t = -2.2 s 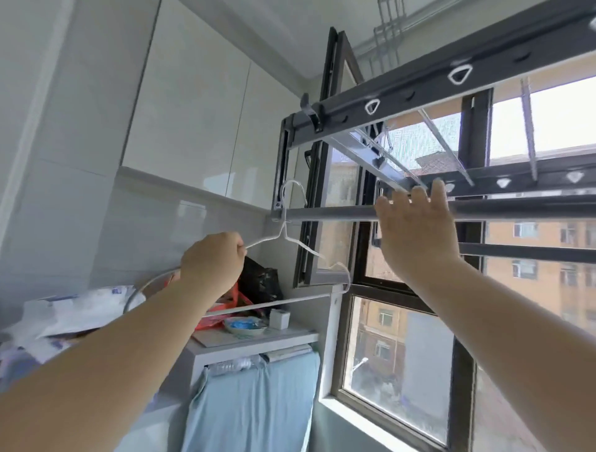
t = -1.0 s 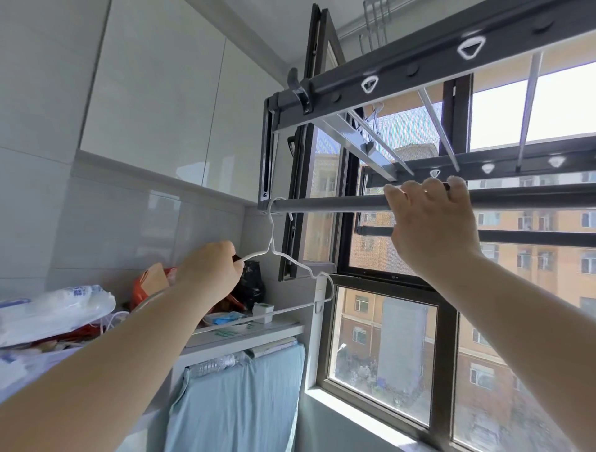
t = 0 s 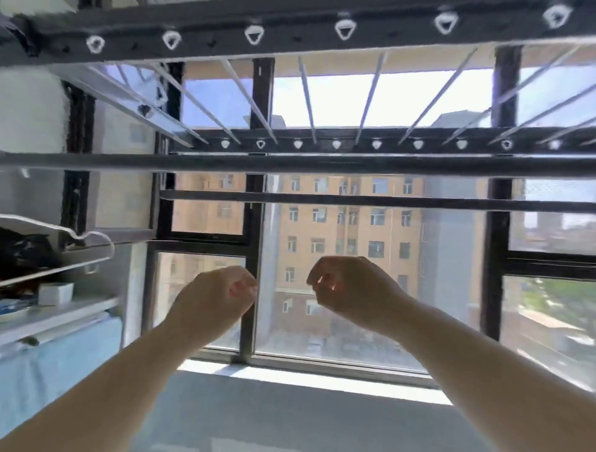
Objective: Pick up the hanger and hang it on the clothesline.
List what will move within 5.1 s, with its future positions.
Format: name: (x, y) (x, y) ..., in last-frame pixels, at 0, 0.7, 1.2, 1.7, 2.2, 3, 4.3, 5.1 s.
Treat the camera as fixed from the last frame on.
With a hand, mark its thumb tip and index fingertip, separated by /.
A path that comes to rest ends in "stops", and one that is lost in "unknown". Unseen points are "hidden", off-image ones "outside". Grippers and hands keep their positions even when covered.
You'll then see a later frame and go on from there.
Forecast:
left hand: (256, 282)/(261, 286) outside outside outside outside outside outside outside

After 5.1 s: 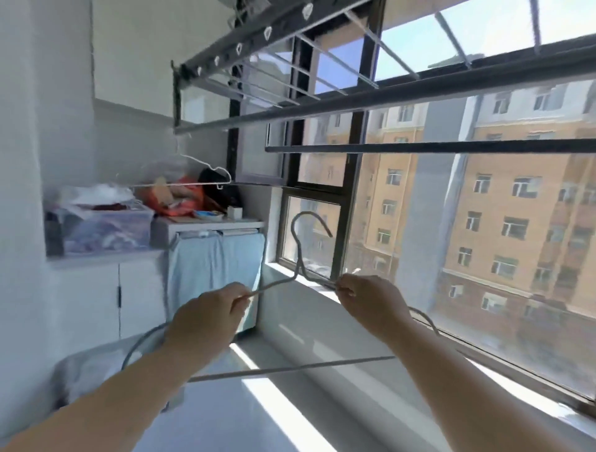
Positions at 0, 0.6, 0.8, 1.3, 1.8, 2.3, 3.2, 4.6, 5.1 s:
white wire hanger: (296, 317) (186, 204) (165, 189) (163, 158) (174, 162) (174, 167) (150, 160) hidden hidden
left hand: (249, 289)/(253, 287) (150, 188)/(155, 188) (133, 174)/(136, 178) (142, 145)/(145, 148) (158, 151)/(161, 156) (159, 156)/(163, 157) (175, 142)/(181, 145) unknown
right hand: (336, 280)/(327, 278) (229, 184)/(223, 179) (215, 166)/(207, 158) (203, 130)/(203, 118) (207, 130)/(207, 121) (207, 132)/(206, 118) (208, 139)/(210, 131) unknown

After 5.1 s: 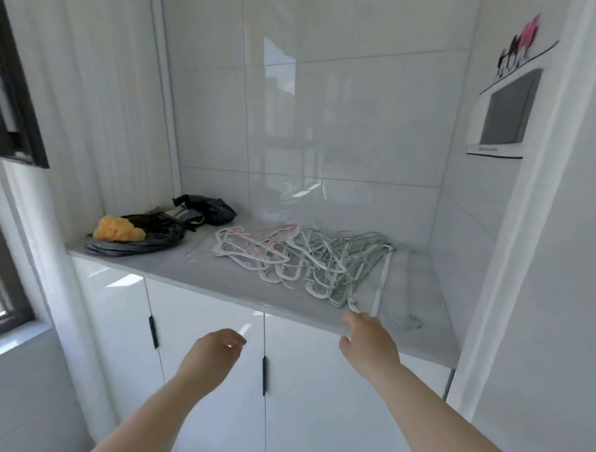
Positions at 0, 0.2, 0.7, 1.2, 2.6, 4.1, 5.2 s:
pink hanger: (261, 240) (261, 240) (261, 240) (259, 232) (237, 254) hidden hidden
left hand: (235, 340)/(248, 345) (248, 328)/(258, 327) (252, 247)/(249, 253) (246, 240)/(251, 243) (157, 292)/(155, 311) unknown
right hand: (343, 325)/(342, 309) (328, 304)/(334, 278) (312, 286)/(316, 289) (315, 285)/(316, 284) (259, 216)/(252, 194) unknown

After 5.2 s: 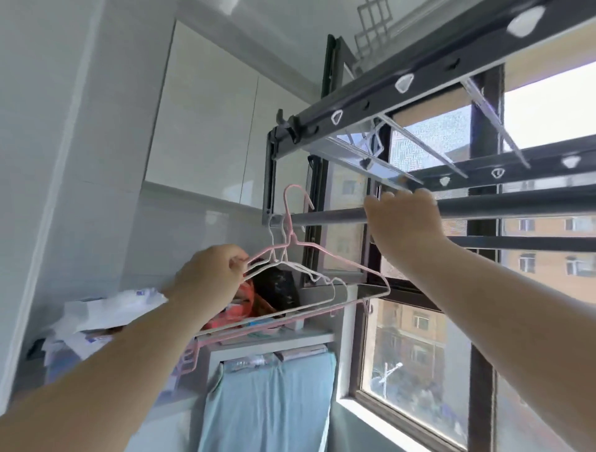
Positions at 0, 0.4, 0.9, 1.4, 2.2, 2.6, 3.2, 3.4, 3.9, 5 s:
pink hanger: (287, 281) (298, 293) (296, 296) (283, 297) stops
left hand: (238, 255)/(250, 263) (266, 267)/(274, 268) (262, 271)/(270, 268) (291, 298)/(306, 288) unknown
right hand: (377, 211)/(371, 199) (378, 212)/(369, 195) (387, 208)/(375, 186) (423, 258)/(420, 228) unknown

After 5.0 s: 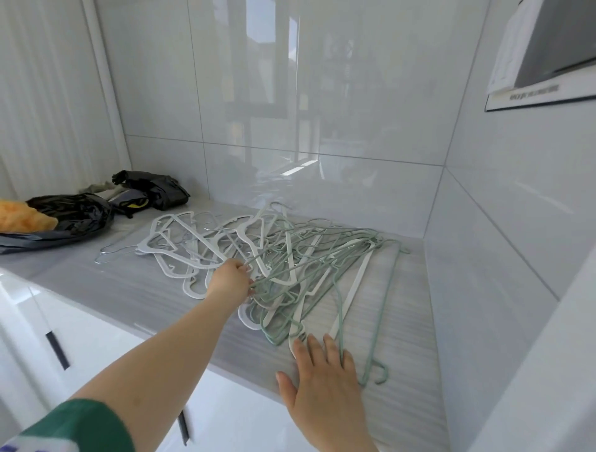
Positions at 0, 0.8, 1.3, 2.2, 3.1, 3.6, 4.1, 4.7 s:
green wire hanger: (303, 258) (258, 240) hidden hidden hidden hidden hidden hidden
left hand: (239, 267)/(248, 269) (130, 241)/(150, 248) unknown
right hand: (280, 374)/(297, 359) (290, 361)/(292, 341) (104, 228)/(121, 183) unknown

